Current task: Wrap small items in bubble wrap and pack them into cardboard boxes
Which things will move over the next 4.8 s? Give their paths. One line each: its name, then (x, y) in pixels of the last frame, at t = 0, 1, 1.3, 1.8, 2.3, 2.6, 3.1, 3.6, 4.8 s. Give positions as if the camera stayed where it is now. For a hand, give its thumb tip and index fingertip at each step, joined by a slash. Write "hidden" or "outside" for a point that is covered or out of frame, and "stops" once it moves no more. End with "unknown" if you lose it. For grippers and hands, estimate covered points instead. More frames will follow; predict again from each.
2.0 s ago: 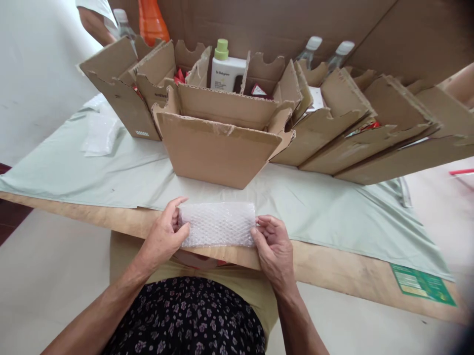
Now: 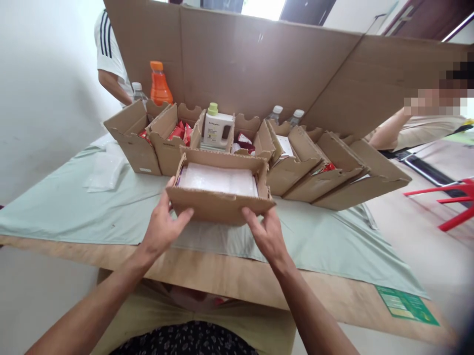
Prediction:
bubble wrap sheet: (218, 179) (197, 183) (192, 184) (193, 182) (205, 171) (215, 143) (215, 133) stops
open cardboard box: (220, 192) (201, 199) (190, 193) (191, 190) (202, 180) (212, 155) (217, 127) stops
cardboard box with red snack packets: (175, 138) (175, 138) (175, 138) (175, 138) (175, 138) (175, 138) (175, 138) (175, 138) (220, 215)
left hand: (192, 206)/(178, 182) (180, 248)/(156, 215) (197, 262)/(178, 227) (204, 264)/(189, 229) (219, 252)/(208, 214) (225, 204)/(217, 175) (222, 216)/(223, 204) (205, 249)/(210, 233) (168, 241)/(146, 218)
right hand: (242, 206)/(249, 189) (235, 188)/(235, 172) (226, 166)/(227, 153) (225, 175)/(224, 157) (222, 187)/(222, 180) (230, 186)/(230, 184) (228, 186)/(225, 185) (202, 179)/(206, 167) (300, 221)/(308, 198)

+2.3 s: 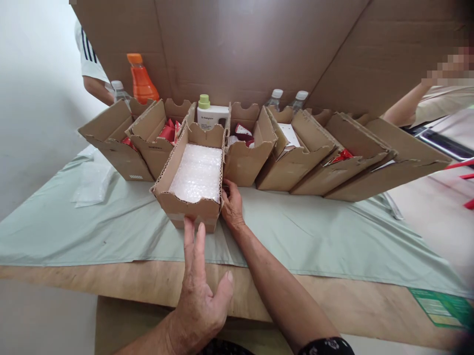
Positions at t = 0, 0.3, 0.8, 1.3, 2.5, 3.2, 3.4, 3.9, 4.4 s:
bubble wrap sheet: (198, 173) (207, 140) (207, 128) stops
open cardboard box: (195, 183) (205, 154) (207, 122) stops
cardboard box with red snack packets: (159, 137) (159, 137) (159, 137) (159, 137) (215, 227) (228, 187) stops
bubble wrap sheet: (93, 183) (93, 183) (93, 183) (93, 183) (93, 183) (93, 183) (93, 183) (119, 209) (190, 324)
left hand: (220, 269)/(201, 228) (224, 209)/(211, 177) (223, 221)/(223, 206) (205, 262)/(210, 243) (161, 259)/(134, 235) (179, 213)/(172, 186) (125, 206)/(113, 190) (111, 230)/(115, 218) (121, 292)/(135, 296)
right hand: (220, 188)/(219, 180) (229, 186)/(229, 183) (226, 187)/(224, 185) (195, 182)/(199, 168) (315, 228)/(323, 197) (256, 226)/(259, 216) (259, 233)/(262, 220) (261, 228)/(263, 217) (248, 268)/(230, 241)

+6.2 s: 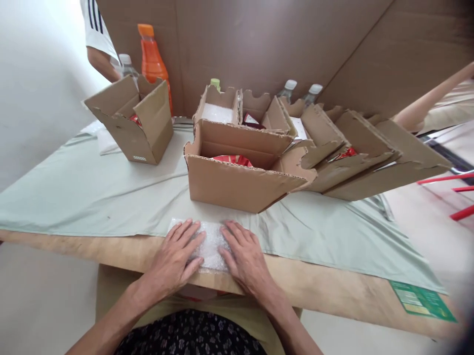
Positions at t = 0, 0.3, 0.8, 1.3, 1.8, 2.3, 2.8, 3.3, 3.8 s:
bubble wrap sheet: (209, 245) (215, 245) (212, 243) (216, 242) (216, 259) (216, 256) (210, 255) (215, 255) (218, 242)
left hand: (198, 252)/(206, 234) (200, 251)/(205, 232) (200, 255)/(205, 231) (195, 253)/(203, 241) (175, 225)/(177, 226) (195, 255)/(198, 232) (147, 271)/(173, 253) (165, 269)/(182, 264) (182, 234)/(181, 239)
right hand: (222, 244)/(218, 229) (231, 246)/(227, 233) (230, 254)/(226, 237) (245, 257)/(237, 246) (265, 229)/(264, 219) (232, 254)/(232, 236) (255, 301)/(236, 278) (248, 289)/(237, 279) (248, 244)/(251, 253)

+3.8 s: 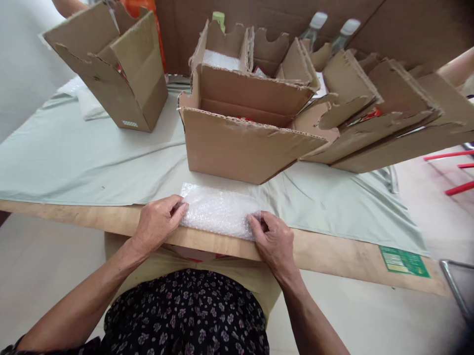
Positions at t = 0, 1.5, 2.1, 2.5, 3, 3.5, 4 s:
bubble wrap sheet: (220, 211) (215, 210) (216, 219) (208, 221) (201, 211) stops
left hand: (183, 204)/(182, 210) (185, 202)/(180, 191) (180, 197)/(179, 180) (194, 189)/(200, 178) (200, 239)/(211, 211) (196, 222)/(198, 207) (186, 215)/(187, 204)
right hand: (251, 214)/(253, 223) (243, 205)/(246, 194) (245, 227)/(246, 206) (223, 242)/(213, 228) (227, 231)/(216, 223) (227, 227)/(232, 206) (212, 217)/(211, 204)

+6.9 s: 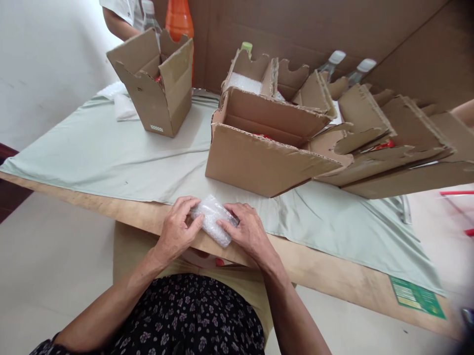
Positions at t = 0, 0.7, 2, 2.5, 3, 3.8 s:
cardboard box with red snack packets: (265, 149) (265, 149) (274, 147) (266, 155) (264, 152) (257, 169)
bubble wrap sheet: (215, 219) (213, 230) hidden (312, 141) (305, 152) (295, 169)
left hand: (199, 214)/(202, 203) (213, 236)/(218, 223) (235, 154)/(258, 128) (231, 160)/(248, 157) (231, 161)/(248, 152) (220, 193)/(213, 174)
right hand: (219, 220)/(219, 210) (230, 235)/(231, 223) unknown

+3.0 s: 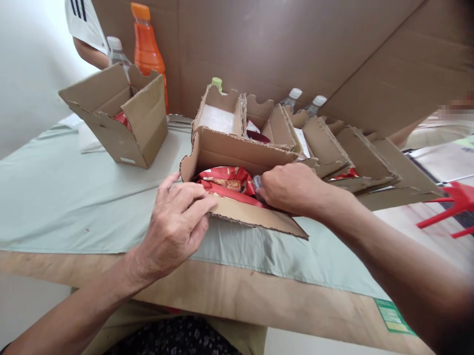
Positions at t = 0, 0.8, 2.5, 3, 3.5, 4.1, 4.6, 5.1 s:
cardboard box with red snack packets: (237, 189) (235, 202) (183, 170) (167, 164) (164, 145) (168, 147) (164, 134) (170, 121)
bubble wrap sheet: (277, 186) (269, 205) (187, 193) (172, 179) hidden hidden hidden hidden
left hand: (201, 208)/(217, 200) (194, 237)/(187, 212) (140, 179)/(148, 162) (119, 168)/(145, 162) (131, 168)/(139, 159) (145, 182)/(146, 159) (141, 174)/(134, 160) (145, 176)/(136, 163)

